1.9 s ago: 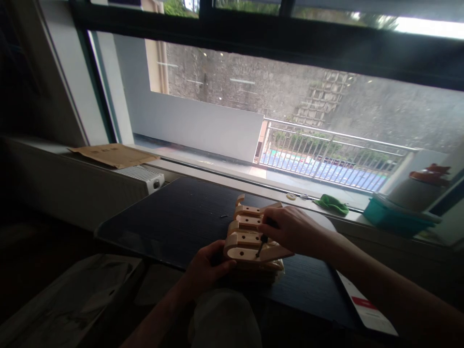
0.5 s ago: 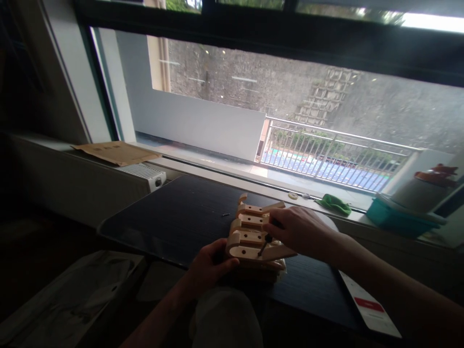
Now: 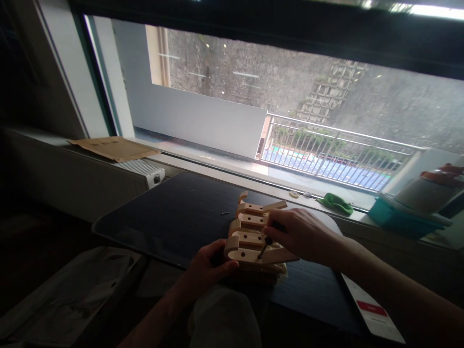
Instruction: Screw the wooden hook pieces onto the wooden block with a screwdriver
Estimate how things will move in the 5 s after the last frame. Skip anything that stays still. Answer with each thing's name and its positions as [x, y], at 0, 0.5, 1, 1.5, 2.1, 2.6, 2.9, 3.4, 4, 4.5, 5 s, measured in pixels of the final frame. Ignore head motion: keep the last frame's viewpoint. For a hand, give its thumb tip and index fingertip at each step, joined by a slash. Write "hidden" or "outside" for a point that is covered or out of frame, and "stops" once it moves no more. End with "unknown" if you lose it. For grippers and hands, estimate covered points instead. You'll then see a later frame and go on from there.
right hand: [266, 227]/[273, 234] [274, 236]/[275, 244] [268, 233]/[280, 240] [270, 237]/[279, 248] [272, 244]/[279, 250] [275, 244]/[276, 250] [272, 242]/[280, 250] [272, 241]/[276, 247] [275, 243]/[277, 248] [272, 245]/[277, 253] [272, 245]/[274, 253]

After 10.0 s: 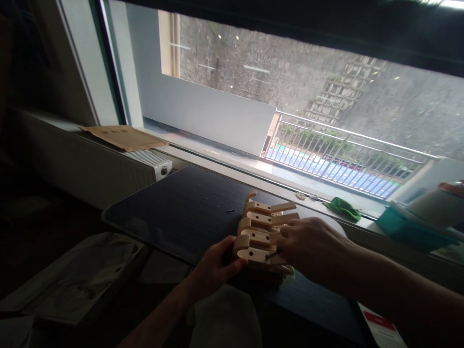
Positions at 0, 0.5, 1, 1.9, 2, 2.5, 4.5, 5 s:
black-handled screwdriver: [279, 250] [281, 248] [279, 247] [282, 249] [281, 251] [279, 250] hidden [300, 247]
left hand: [245, 260]/[245, 252] [245, 259]/[245, 249] [245, 260]/[245, 251] [244, 258]/[245, 249] [245, 258]/[246, 249] [245, 261]/[246, 251] [236, 207]/[233, 202] [258, 240]/[262, 245]
right hand: [283, 249]/[287, 256] [286, 250]/[285, 255] [279, 237]/[290, 248] [285, 247]/[295, 257] [284, 250]/[288, 254] [284, 246]/[291, 256] unknown

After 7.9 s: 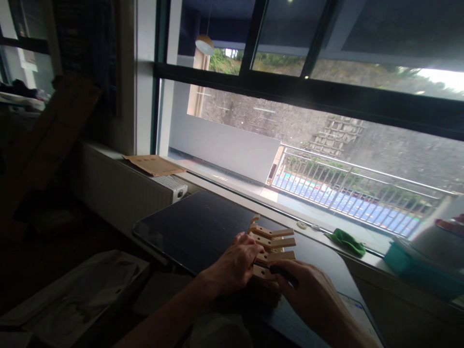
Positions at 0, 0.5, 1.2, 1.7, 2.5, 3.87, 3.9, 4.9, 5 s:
black-handled screwdriver: [277, 270] [272, 260] [267, 254] [279, 263] [274, 265] [271, 267] [271, 267] [274, 265] [270, 266]
left hand: [253, 267]/[265, 257] [252, 266]/[267, 259] [251, 267]/[249, 255] [254, 265]/[251, 263] [252, 266]/[249, 266] stops
right hand: [279, 276]/[268, 269] [277, 265]/[274, 273] [273, 259]/[270, 265] [286, 263]/[282, 269] [277, 261]/[284, 268] [276, 268]/[282, 276] [275, 264]/[282, 273] [274, 267]/[276, 268] [273, 267]/[270, 269]

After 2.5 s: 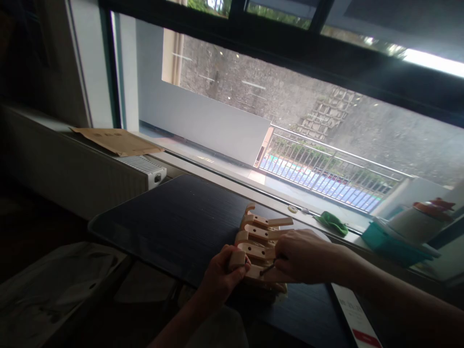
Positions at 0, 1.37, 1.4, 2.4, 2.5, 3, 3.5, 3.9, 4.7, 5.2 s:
black-handled screwdriver: [276, 265] [272, 267] [272, 267] [276, 265] [272, 268] [279, 266] [283, 256] [281, 259] [270, 256] [268, 253]
right hand: [280, 261]/[287, 268] [278, 268]/[284, 277] [277, 265]/[285, 274] [276, 269]/[277, 268] [276, 269]/[271, 271] [279, 264]/[286, 277] [292, 260]/[283, 257] [283, 264]/[277, 263] [271, 261]/[269, 264] [271, 255]/[266, 256]

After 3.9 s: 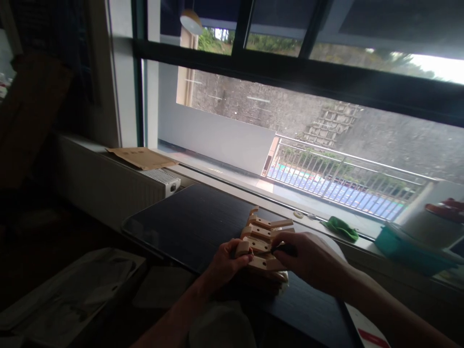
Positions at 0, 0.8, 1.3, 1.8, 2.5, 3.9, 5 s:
black-handled screwdriver: [277, 248] [268, 246] [267, 244] [261, 242] [264, 241] [268, 241] [273, 243]
left hand: [254, 258]/[251, 255] [252, 258]/[250, 257] [254, 261]/[252, 256] [253, 261]/[249, 256] [253, 260]/[251, 257] [250, 266]/[254, 252] [251, 262]/[253, 244]
right hand: [279, 251]/[274, 253] [268, 249]/[268, 253] [269, 245]/[265, 247] [263, 240]/[261, 241] [264, 241]/[267, 244] [271, 241]/[271, 246] [269, 247]/[268, 251]

